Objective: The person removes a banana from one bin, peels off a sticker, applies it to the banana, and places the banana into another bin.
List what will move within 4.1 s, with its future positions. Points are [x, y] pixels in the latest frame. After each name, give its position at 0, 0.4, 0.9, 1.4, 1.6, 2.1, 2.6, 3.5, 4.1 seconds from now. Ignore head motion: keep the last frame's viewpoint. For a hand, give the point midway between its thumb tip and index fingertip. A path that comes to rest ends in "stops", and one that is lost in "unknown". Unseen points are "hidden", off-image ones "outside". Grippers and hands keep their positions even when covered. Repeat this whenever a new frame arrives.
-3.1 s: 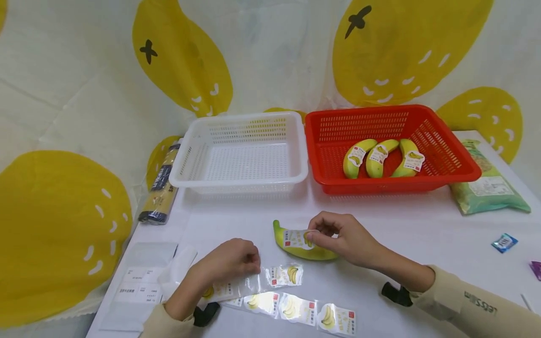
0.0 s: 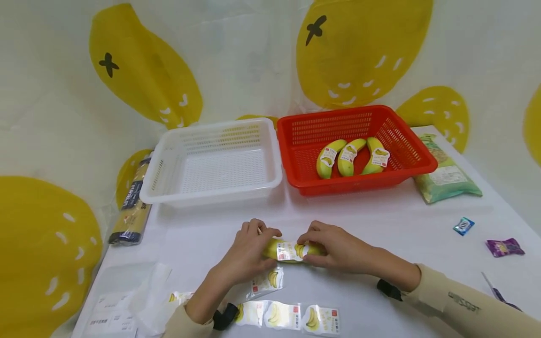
yellow banana with green tips: [292, 251] [292, 252] [295, 252] [295, 251] [294, 249] [295, 241] [292, 177] [314, 140] [317, 147]
white banana label sticker: [291, 251] [290, 252] [292, 252] [293, 251] [292, 249] [293, 241] [291, 177] [317, 134] [317, 142]
left hand: [283, 252] [284, 255] [284, 257] [286, 256] [286, 255] [287, 250] [289, 194] [317, 146] [322, 156]
right hand: [306, 256] [306, 257] [353, 189] unknown

